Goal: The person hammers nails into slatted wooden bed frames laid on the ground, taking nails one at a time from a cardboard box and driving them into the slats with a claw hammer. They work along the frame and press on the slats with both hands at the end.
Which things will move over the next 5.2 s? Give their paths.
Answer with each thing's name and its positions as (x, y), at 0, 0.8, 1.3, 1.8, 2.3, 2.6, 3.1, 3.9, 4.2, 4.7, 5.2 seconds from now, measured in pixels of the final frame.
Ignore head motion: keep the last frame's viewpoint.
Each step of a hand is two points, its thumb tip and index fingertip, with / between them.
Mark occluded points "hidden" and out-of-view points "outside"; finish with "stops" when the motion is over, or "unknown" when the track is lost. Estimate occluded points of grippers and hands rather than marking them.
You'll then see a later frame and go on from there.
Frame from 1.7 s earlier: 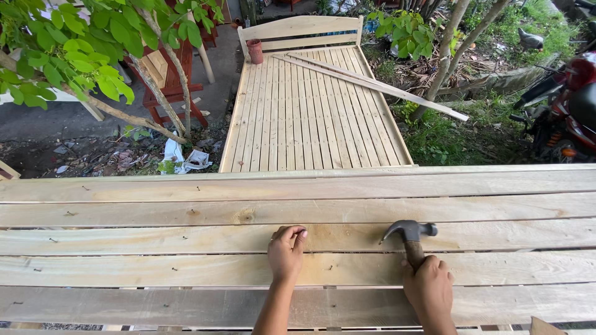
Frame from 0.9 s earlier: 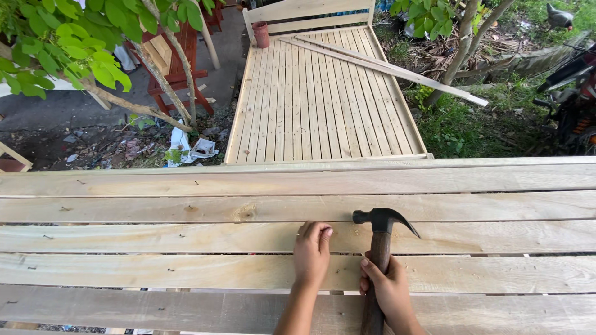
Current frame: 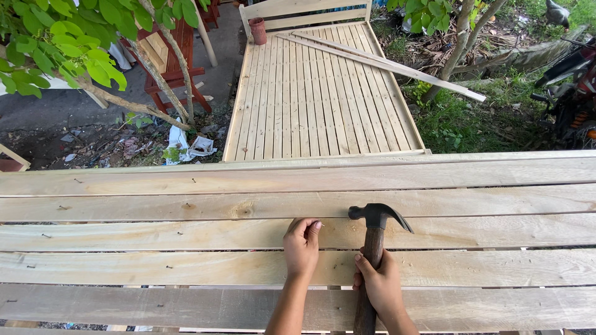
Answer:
claw hammer: (374, 244) (374, 243) (374, 243) (375, 243) (374, 244) (374, 244) (365, 241) (350, 245) (355, 248) (358, 247) outside
small nail: (321, 225) (319, 225) (320, 224) (324, 228) (327, 229) (330, 229) (333, 230) (330, 236) stops
left hand: (319, 221)/(317, 222) (318, 222)/(317, 224) (319, 222)/(318, 223) (323, 226)/(322, 225) (327, 225)/(326, 226) (330, 226)/(327, 226) (331, 229)/(329, 227) (309, 233)/(311, 219) (306, 228)/(308, 219) (299, 233)/(301, 220) outside
right hand: (356, 255)/(359, 256) (357, 255)/(359, 256) (357, 253)/(359, 255) (358, 254)/(360, 255) (357, 254)/(360, 255) (357, 254)/(359, 255) (360, 246)/(361, 264) (347, 255)/(354, 270) (353, 261)/(361, 265) (356, 257)/(363, 271) outside

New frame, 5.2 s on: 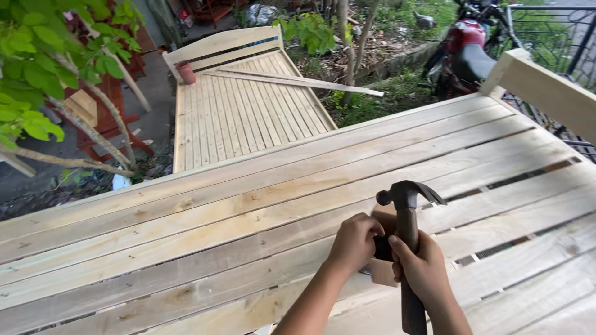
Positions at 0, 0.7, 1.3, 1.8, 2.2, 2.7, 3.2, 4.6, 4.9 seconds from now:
claw hammer: (407, 226) (449, 246) (404, 237) (294, 231) (281, 193) (284, 193) (299, 204) (314, 225) (303, 212)
small nail: hidden hidden hidden (243, 219) (237, 193) (237, 192) (241, 178) (247, 181) (250, 182)
left hand: (370, 232)/(379, 232) (374, 234)/(376, 235) (364, 230)/(364, 228) (244, 220)/(243, 217) (240, 197)/(237, 196) (240, 194)/(237, 190) (240, 179)/(241, 178) (248, 180)/(247, 182) (250, 182)/(249, 184)
right hand: (391, 236)/(395, 247) (432, 260)/(435, 265) (388, 253)/(390, 255) (287, 244)/(294, 251) (274, 203)/(277, 208) (277, 204)/(277, 205) (294, 216)/(293, 219) (302, 242)/(309, 237) (293, 230)/(299, 225)

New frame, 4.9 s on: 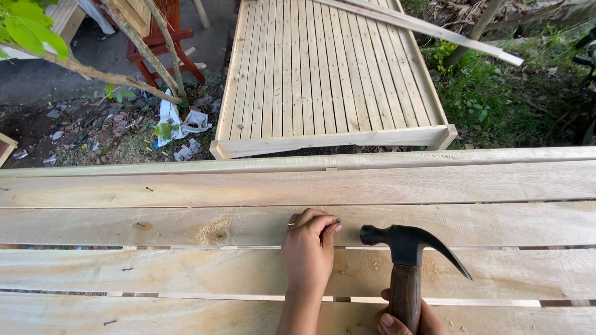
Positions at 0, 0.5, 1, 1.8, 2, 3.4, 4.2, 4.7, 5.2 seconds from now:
claw hammer: (406, 277) (381, 254) (367, 248) outside outside outside (391, 235) (390, 231) (398, 227)
small nail: hidden hidden hidden hidden hidden hidden (306, 195) (311, 194) (308, 181)
left hand: (337, 222)/(334, 223) (337, 222)/(336, 221) (308, 226)/(305, 206) outside outside outside (317, 206)/(310, 188) (312, 205)/(312, 184) (311, 186)/(309, 182)
right hand: (385, 310)/(392, 292) (375, 275)/(373, 276) (363, 266)/(363, 283) outside outside outside (380, 248)/(386, 259) (382, 237)/(377, 246) (394, 230)/(381, 224)

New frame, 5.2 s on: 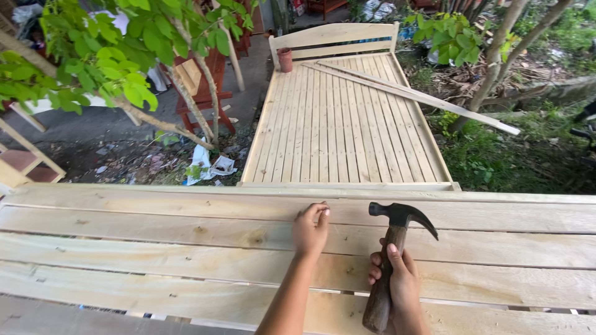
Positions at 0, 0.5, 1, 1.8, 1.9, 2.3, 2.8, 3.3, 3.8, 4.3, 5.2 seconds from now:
claw hammer: (394, 245) (389, 244) (388, 244) (390, 245) (390, 245) (387, 244) (365, 217) (365, 218) (394, 265) outside outside
small nail: (326, 206) (340, 202) (343, 204) (343, 204) (344, 203) (344, 206) stops
left hand: (328, 211)/(326, 208) (340, 204)/(338, 204) (343, 205)/(342, 206) (342, 205)/(343, 207) (343, 206)/(343, 207) (345, 208)/(345, 208) (345, 207)/(345, 207) (326, 212)/(324, 194) (323, 210)/(323, 193) outside outside
right hand: (391, 246)/(382, 243) (387, 248)/(376, 246) (385, 248)/(375, 246) (384, 255)/(378, 250) (385, 255)/(377, 250) (379, 252)/(374, 252) (357, 228)/(363, 232) (357, 227)/(364, 238) (386, 279)/(390, 281) outside outside

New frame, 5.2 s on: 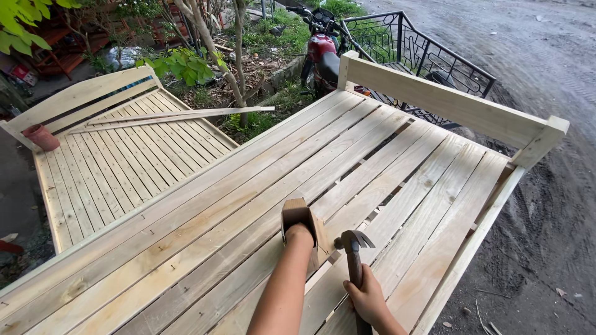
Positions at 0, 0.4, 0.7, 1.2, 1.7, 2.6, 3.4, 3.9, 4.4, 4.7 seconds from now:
claw hammer: (355, 265) (360, 268) (358, 267) (401, 270) (454, 321) (446, 326) outside outside (442, 312) (427, 311)
cardboard box of nails: (305, 233) (305, 233) (305, 233) (305, 233) (305, 233) (305, 233) (305, 233) (305, 233) (305, 227) (298, 261)
small nail: hidden hidden hidden (366, 287) (402, 308) stops
left hand: (304, 226)/(303, 227) (298, 226)/(298, 226) (315, 217)/(307, 218) (369, 281)/(366, 278) (400, 314)/(395, 311) (398, 307)/(396, 306) (399, 310)/(396, 309) (368, 289)/(371, 281) (322, 236)/(305, 219) (310, 281)/(298, 285)
right hand: (346, 281)/(351, 273) (349, 279)/(353, 274) (347, 280)/(352, 273) (393, 285)/(395, 275) (443, 328)/(447, 330) (432, 332)/(439, 333) outside outside (431, 320)/(437, 324) (417, 317)/(421, 324)

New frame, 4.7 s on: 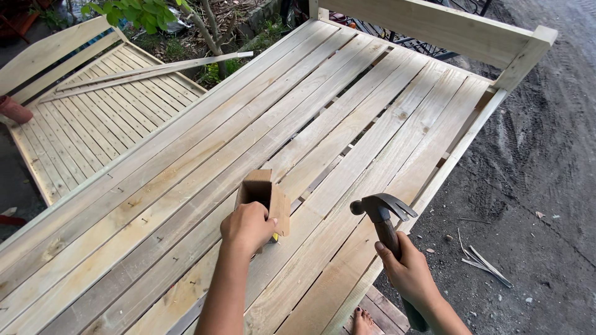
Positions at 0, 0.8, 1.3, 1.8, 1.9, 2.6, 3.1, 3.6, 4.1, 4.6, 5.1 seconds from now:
claw hammer: (387, 237) (404, 219) (449, 219) (446, 221) (445, 219) (438, 228) (386, 233) (387, 229) (382, 224) stops
cardboard box of nails: (262, 203) (342, 175) (390, 167) stops
small nail: hidden hidden hidden hidden hidden hidden (321, 222) (330, 214) (332, 212) (337, 219) (337, 218)
left hand: (275, 221)/(265, 226) (336, 188)/(345, 190) (382, 186)/(381, 184) (381, 177)/(381, 173) (379, 177)/(381, 174) (383, 156)/(389, 153) (323, 227)/(325, 217) (331, 222)/(330, 218) (334, 215)/(332, 212) (339, 218)/(337, 216) (340, 220)/(338, 218)
right hand: (377, 244)/(383, 250) (393, 229)/(398, 233) (434, 226)/(437, 232) (432, 228)/(433, 233) (432, 228)/(432, 234) (424, 238)/(424, 241) (379, 244)/(388, 238) (380, 237)/(392, 237) (376, 234)/(385, 231) stops

